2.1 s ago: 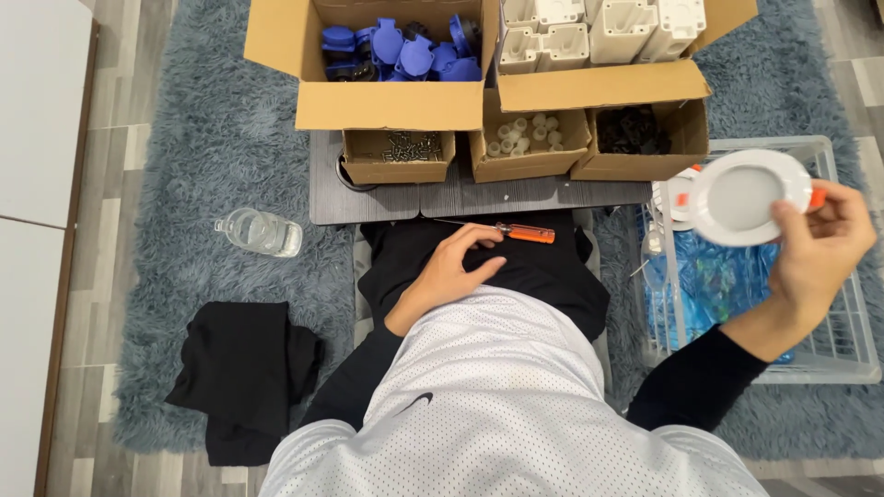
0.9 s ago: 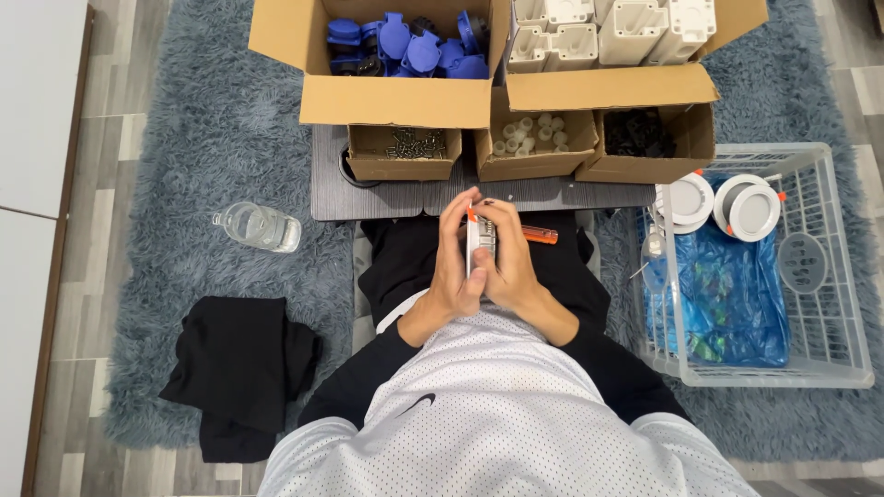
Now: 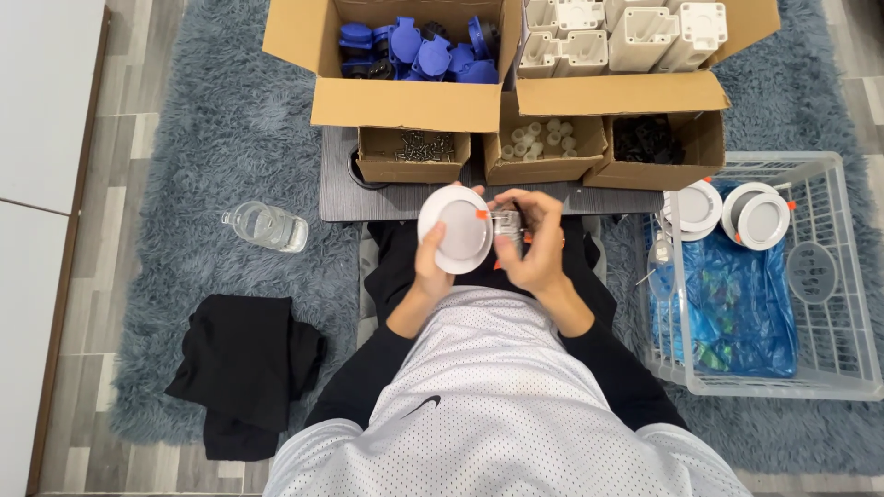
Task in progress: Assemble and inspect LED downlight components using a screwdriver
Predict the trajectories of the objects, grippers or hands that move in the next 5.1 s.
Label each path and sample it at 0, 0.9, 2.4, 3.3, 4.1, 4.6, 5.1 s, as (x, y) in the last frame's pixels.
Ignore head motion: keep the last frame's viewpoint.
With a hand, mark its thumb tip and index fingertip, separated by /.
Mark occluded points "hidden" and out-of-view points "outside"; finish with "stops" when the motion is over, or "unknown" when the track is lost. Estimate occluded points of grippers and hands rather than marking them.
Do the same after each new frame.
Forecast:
white downlight trim ring: (454, 229) (471, 197) (377, 45) stops
frosted diffuser disc: (457, 231) (478, 202) (524, 136) stops
metal LED housing with orange clips: (508, 233) (533, 262) (543, 219) (478, 37) (448, 29) stops
white downlight trim ring: (762, 221) (762, 221) (762, 221) (762, 221) (767, 222) (867, 219) (481, 245)
frosted diffuser disc: (762, 221) (762, 221) (762, 221) (762, 221) (766, 221) (868, 217) (476, 245)
left hand: (441, 223)/(460, 185) (455, 193)/(470, 177) (550, 251)/(564, 173) (484, 72)/(463, 70) (514, 252)/(510, 237) (515, 269)/(514, 251) (518, 272)/(471, 193)
right hand: (493, 232)/(518, 197) (531, 265)/(503, 212) (565, 185)/(546, 179) (829, 200)/(820, 205) (759, 226)/(768, 239) (871, 245)/(875, 223) (489, 257)/(499, 247)

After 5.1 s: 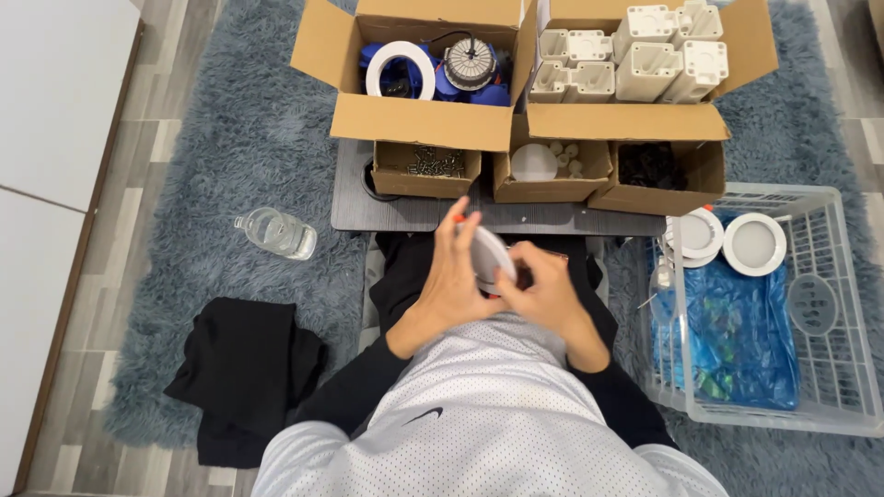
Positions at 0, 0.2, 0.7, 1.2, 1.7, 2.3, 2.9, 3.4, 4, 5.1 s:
white downlight trim ring: (490, 258) (471, 263) (492, 261) (479, 253) (460, 237) (468, 191) (432, 124) (412, 92) (393, 61) (390, 65)
frosted diffuser disc: (485, 260) (467, 264) (488, 262) (475, 250) (463, 239) (491, 218) (464, 240) (456, 235) (507, 193) (563, 273)
metal LED housing with orange clips: hidden hidden (505, 256) (495, 251) (521, 253) (539, 274) (543, 250) (474, 266) (565, 222) (625, 246)
left hand: (523, 289)/(481, 211) (495, 291)/(463, 217) (513, 301)/(492, 222) (486, 263)/(488, 216) (444, 230)/(466, 225) (467, 202)/(476, 166) (432, 141)/(439, 101) (403, 72)/(400, 79) (429, 81)/(420, 64) (556, 283)/(571, 264)
right hand: (495, 273)/(505, 265) (491, 263)/(493, 257) (510, 245)/(484, 232) (488, 260)/(494, 233) (531, 246)/(534, 207) (552, 273)/(514, 229) (543, 244)/(517, 222) (471, 276)/(454, 253) (552, 219)/(533, 169) (625, 223)/(604, 211)

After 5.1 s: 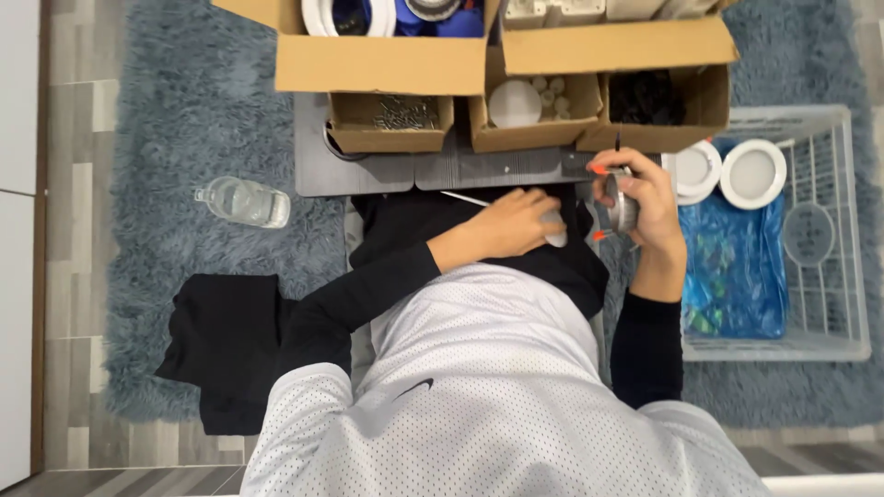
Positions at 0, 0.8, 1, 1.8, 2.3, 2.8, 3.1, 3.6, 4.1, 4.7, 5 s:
frosted diffuser disc: (554, 228) (509, 101) stops
metal LED housing with orange clips: (620, 202) (595, 180) (582, 178) outside outside stops
white downlight trim ring: (692, 168) (692, 168) (692, 168) (692, 168) (692, 168) (735, 183) (753, 174) (460, 218) (482, 223) (445, 200) (444, 188)
frosted diffuser disc: (692, 168) (692, 168) (692, 168) (692, 168) (692, 168) (735, 182) (751, 173) (456, 218) (478, 222) (449, 198) (452, 187)
metal LED housing with orange clips: hidden hidden hidden hidden hidden hidden hidden (478, 216) (497, 214) (516, 212) (526, 232)
left hand: (547, 244)/(562, 223) (567, 265)/(625, 216) (569, 207)/(618, 184) (409, 21)/outside (494, 119)/(490, 92) (518, 240)/(522, 225) (513, 238)/(512, 195) (498, 243)/(451, 148) (511, 247)/(484, 166) (418, 189)/(440, 154) (416, 174)/(430, 146)
right hand: (622, 181)/(599, 165) (626, 155)/(599, 137) (630, 156)/(599, 138) (757, 172)/(771, 175) (769, 184)/(766, 200) (754, 178)/(776, 181) (775, 162)/(814, 160) (498, 210)/(498, 196) (509, 207)/(489, 179) (540, 198)/(511, 169) (551, 217)/(504, 181)

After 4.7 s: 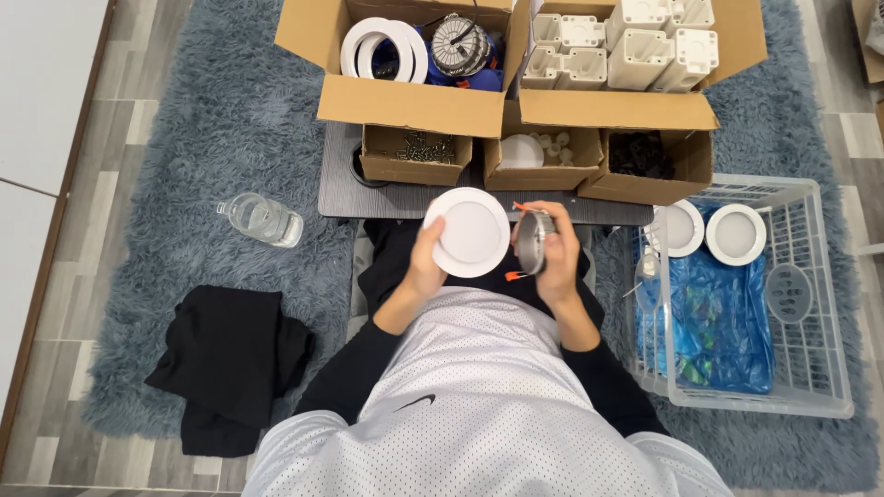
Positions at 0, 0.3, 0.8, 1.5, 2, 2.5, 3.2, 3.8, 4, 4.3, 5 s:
white downlight trim ring: (466, 232) (465, 222) (459, 153) (392, 52) (388, 60) stops
frosted diffuser disc: (468, 232) (471, 222) (528, 174) (540, 158) stops
metal LED housing with orange clips: (532, 242) (539, 257) (563, 230) (575, 198) (545, 199) (507, 114) (472, 50) (462, 45) stops
large white downlight trim ring: (677, 228) (677, 228) (677, 228) (677, 228) (677, 228) (677, 228) (677, 228) (690, 230) (771, 242) (697, 241) (486, 254)
large frosted diffuser disc: (677, 228) (677, 228) (677, 228) (677, 228) (677, 228) (677, 228) (677, 228) (690, 230) (769, 242) (694, 241) (482, 255)
left hand: (440, 223)/(461, 196) (440, 210)/(454, 188) (446, 155)/(449, 128) (419, 78)/(416, 38) (531, 218)/(550, 147) (518, 151)/(517, 86) (478, 92)/(469, 53) (514, 237)/(513, 210) (509, 252)/(511, 229) (548, 303)/(556, 229) (515, 298)/(486, 207)
right hand: (551, 236)/(524, 212) (560, 252)/(518, 222) (589, 216)/(539, 181) (597, 178)/(572, 153) (561, 190)/(556, 179) (629, 198)/(628, 173) (737, 247)/(747, 265) (706, 235)/(726, 232) (788, 256)/(819, 243) (715, 253)/(749, 228) (527, 244)/(515, 220)

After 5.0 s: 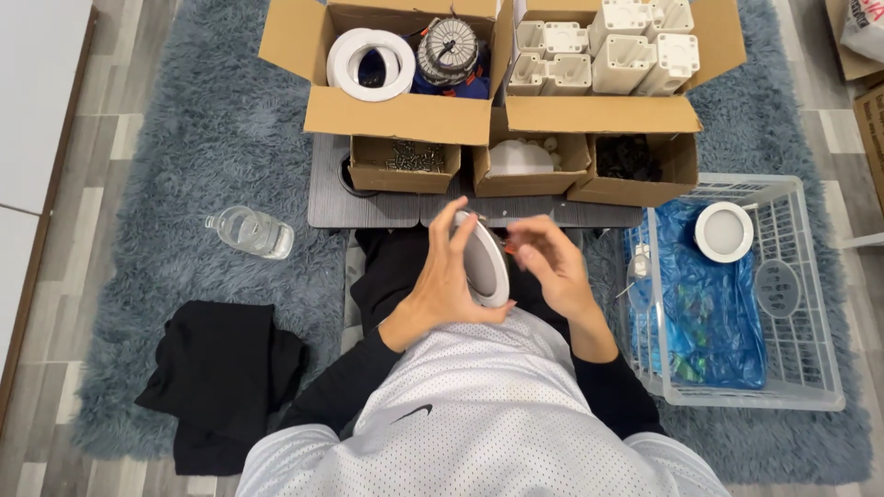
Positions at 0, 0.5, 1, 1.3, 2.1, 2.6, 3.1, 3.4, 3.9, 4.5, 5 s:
large white downlight trim ring: (482, 260) (488, 260) (476, 256) (470, 260) (473, 252) (460, 239) (448, 208) (471, 197) (379, 28) (382, 57) (369, 57)
large frosted diffuser disc: (478, 261) (483, 261) hidden hidden hidden (461, 239) (456, 212) (495, 203) (534, 159) stops
gray LED housing with white cable: hidden (500, 253) (494, 258) (490, 259) (493, 257) (528, 244) (529, 270) (542, 267) (557, 225) (548, 228) (536, 210)
left hand: (511, 302)/(479, 213) (516, 311)/(475, 209) (484, 284)/(477, 208) (463, 250)/(487, 231) (475, 256)/(490, 224) (428, 231)/(453, 212) (428, 210)/(447, 202) (458, 195)/(473, 207) (389, 56)/(390, 5) (430, 105)/(417, 54) (528, 254)/(580, 185)
right hand: (521, 248)/(509, 225) (507, 269)/(493, 222) (477, 290)/(499, 225) (469, 286)/(497, 223) (466, 284)/(496, 219) (518, 269)/(523, 206) (554, 296)/(504, 224) (564, 292)/(514, 216) (570, 222)/(547, 176) (567, 217)/(536, 179) (627, 210)/(553, 165)

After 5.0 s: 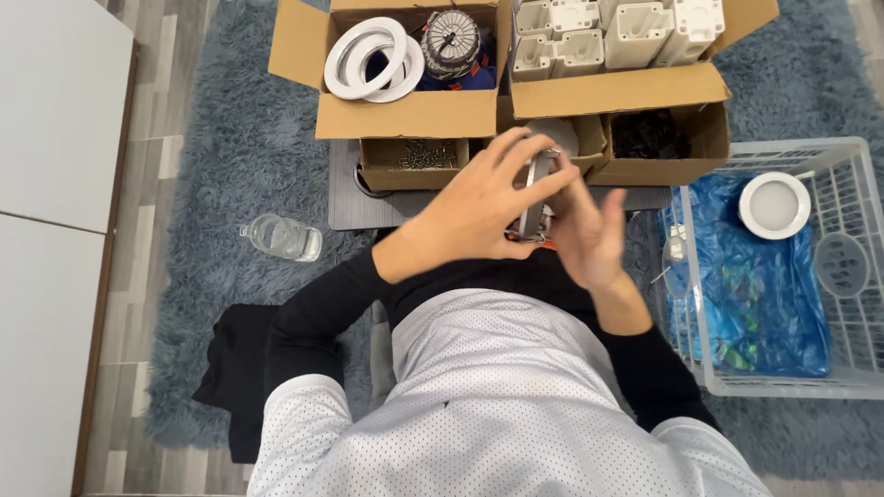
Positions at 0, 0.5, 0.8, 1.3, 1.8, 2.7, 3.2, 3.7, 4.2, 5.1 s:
gray LED housing with white cable: (537, 196) (435, 22) (443, 31) stops
large white downlight trim ring: (775, 206) (775, 206) (770, 206) (764, 211) (828, 188) (484, 250) (468, 244) (440, 226) (427, 214) (374, 36)
large frosted diffuser disc: (775, 206) (775, 206) (770, 206) (764, 211) (832, 188) (481, 252) (461, 239) (441, 227) (460, 210) (549, 141)
gray LED housing with white cable: hidden hidden hidden hidden hidden hidden (489, 246) (513, 245) (522, 266) (563, 221)
left hand: (532, 243)/(578, 169) (465, 58)/(421, 1) (446, 71)/(435, 21) (461, 121)/(458, 93) (519, 248)/(525, 211) (510, 300)/(472, 207) (463, 283)/(470, 209) (410, 230)/(424, 206) (423, 215)/(446, 224) (402, 81)/(393, 38)
right hand: (630, 192)/(554, 147) (878, 189)/(845, 155) (784, 220)/(801, 233) (778, 222)/(798, 225) (861, 237)/outside (505, 235)/(475, 224) (480, 265)/(497, 210) (527, 257)/(497, 200) (542, 292)/(488, 228) (581, 213)/(540, 177)

